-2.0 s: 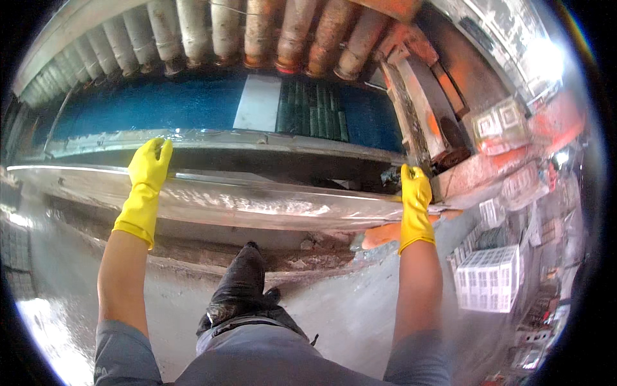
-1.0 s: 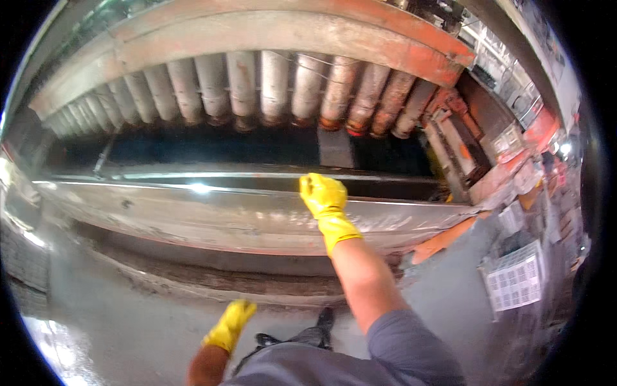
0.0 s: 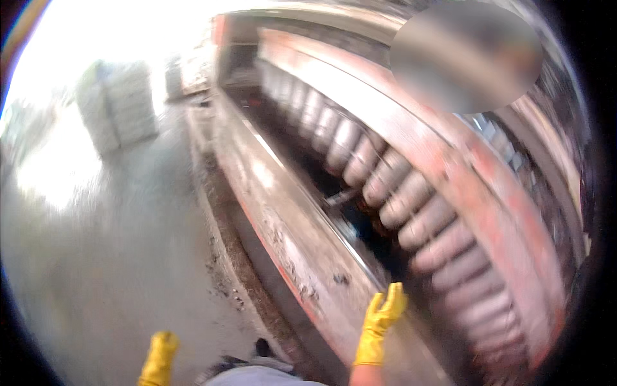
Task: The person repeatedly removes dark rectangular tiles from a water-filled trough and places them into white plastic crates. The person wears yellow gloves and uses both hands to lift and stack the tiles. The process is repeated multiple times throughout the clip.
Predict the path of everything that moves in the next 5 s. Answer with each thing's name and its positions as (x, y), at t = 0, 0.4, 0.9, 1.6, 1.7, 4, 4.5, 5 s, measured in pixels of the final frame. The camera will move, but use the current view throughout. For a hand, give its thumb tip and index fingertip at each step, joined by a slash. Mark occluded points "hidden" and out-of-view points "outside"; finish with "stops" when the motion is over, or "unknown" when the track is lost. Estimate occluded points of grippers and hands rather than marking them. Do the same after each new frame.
left hand: (177, 326)/(175, 322) (174, 371)/(172, 376) (114, 263)/(112, 269) (140, 142)/(137, 145) (144, 130)/(142, 132) unknown
right hand: (383, 291)/(396, 282) (298, 188)/(311, 177) (282, 173)/(300, 168) (227, 118)/(242, 122) (227, 118)/(241, 124) (222, 115)/(234, 120) (225, 113)/(236, 115) (108, 266)/(108, 273)

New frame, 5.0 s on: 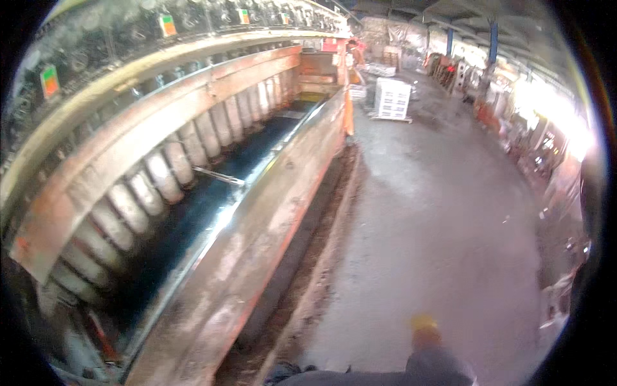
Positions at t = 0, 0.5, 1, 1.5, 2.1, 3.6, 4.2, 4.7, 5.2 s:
bunch of dark green tile strips: hidden hidden hidden hidden (299, 108) (299, 108) (298, 122) stops
left hand: (278, 355)/(274, 349) (238, 281)/(231, 284) (389, 245)/(387, 244) (321, 240)/(314, 244) (345, 157)/(339, 158) (318, 113)/(314, 116) stops
right hand: (410, 324)/(412, 321) (408, 291)/(407, 291) (415, 267)/(414, 269) (439, 205)/(436, 206) (422, 197)/(421, 202) (318, 95)/(314, 96) (305, 116)/(307, 115) stops

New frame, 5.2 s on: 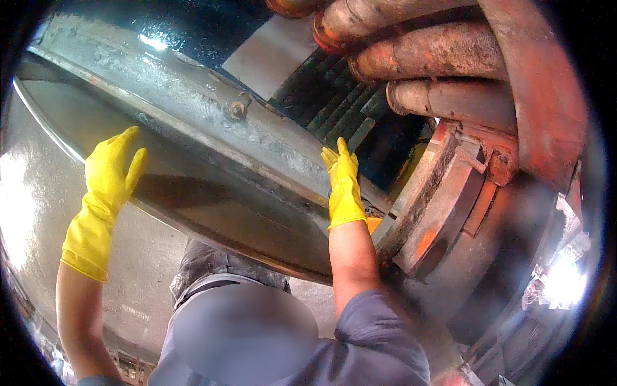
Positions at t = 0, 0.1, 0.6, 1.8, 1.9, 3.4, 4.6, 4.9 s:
bunch of dark green tile strips: (331, 100) (333, 101) (324, 119) (367, 262) (369, 281) (266, 333) (360, 305) (407, 295)
left hand: (137, 154)/(134, 129) (137, 153)/(134, 128) (137, 150)/(132, 125) (171, 186)/(159, 163) (177, 185)/(164, 162) (209, 238)/(210, 226) (352, 242)/(350, 239) (377, 237)/(376, 234)
right hand: (341, 140)/(340, 142) (344, 139)/(344, 142) (346, 173)/(322, 172) (444, 291)/(420, 280) (438, 310)/(419, 298) (263, 344)/(254, 344) (359, 314)/(351, 315) (404, 304)/(398, 307)

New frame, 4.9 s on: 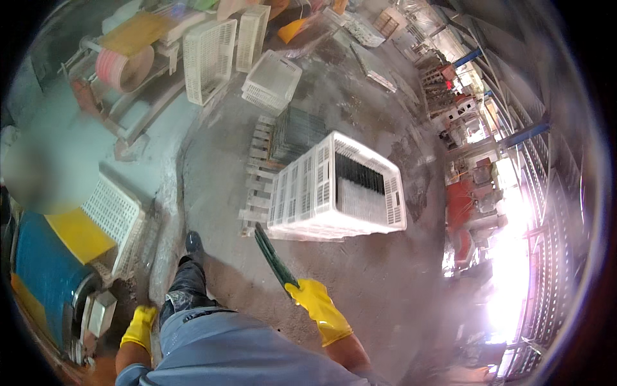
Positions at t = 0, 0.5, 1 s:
bunch of dark green tile strips: (275, 260) (237, 131) (245, 138)
left hand: (156, 314)/(153, 313) (206, 176)/(223, 188) (208, 146)/(206, 157)
right hand: (287, 286)/(295, 294) (259, 125)/(256, 140) (270, 131)/(268, 146)

